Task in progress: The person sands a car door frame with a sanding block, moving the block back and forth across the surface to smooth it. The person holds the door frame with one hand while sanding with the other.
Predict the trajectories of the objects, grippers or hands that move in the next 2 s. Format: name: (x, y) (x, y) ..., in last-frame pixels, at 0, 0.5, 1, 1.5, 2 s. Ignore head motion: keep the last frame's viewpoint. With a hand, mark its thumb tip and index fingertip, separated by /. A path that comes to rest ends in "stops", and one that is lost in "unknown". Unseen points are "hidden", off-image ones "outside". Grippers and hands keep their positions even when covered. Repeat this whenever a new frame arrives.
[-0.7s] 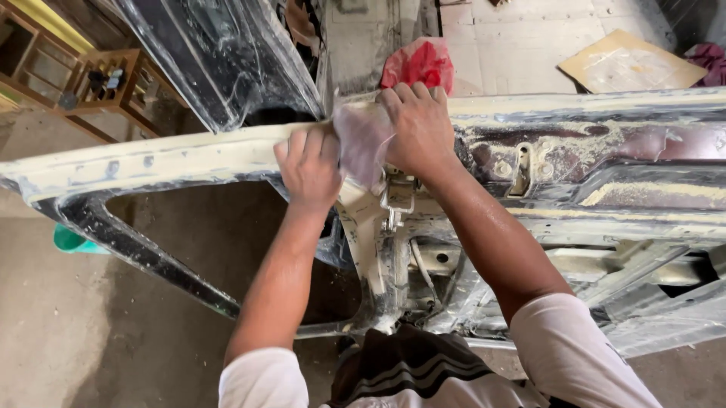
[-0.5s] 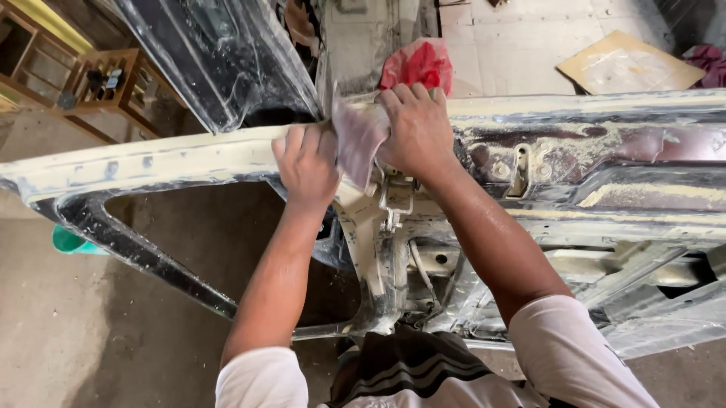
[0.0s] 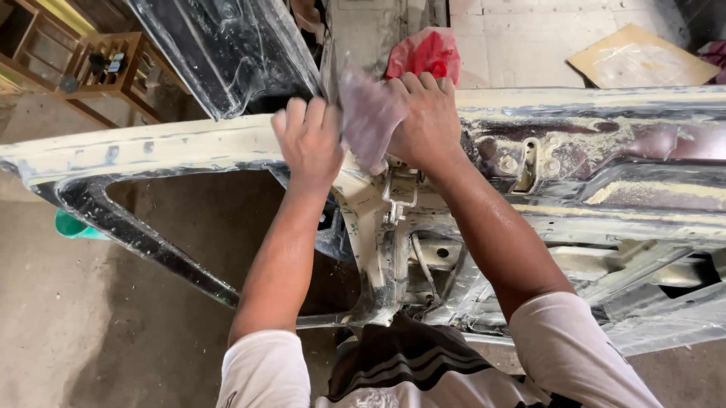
maroon sandpaper sheet: (368, 118) (347, 106) (270, 142) (318, 180) (365, 205)
left hand: (334, 123)/(334, 117) (342, 119)/(332, 126) (282, 144)/(266, 124) (284, 171)/(306, 155) (338, 172)/(348, 175)

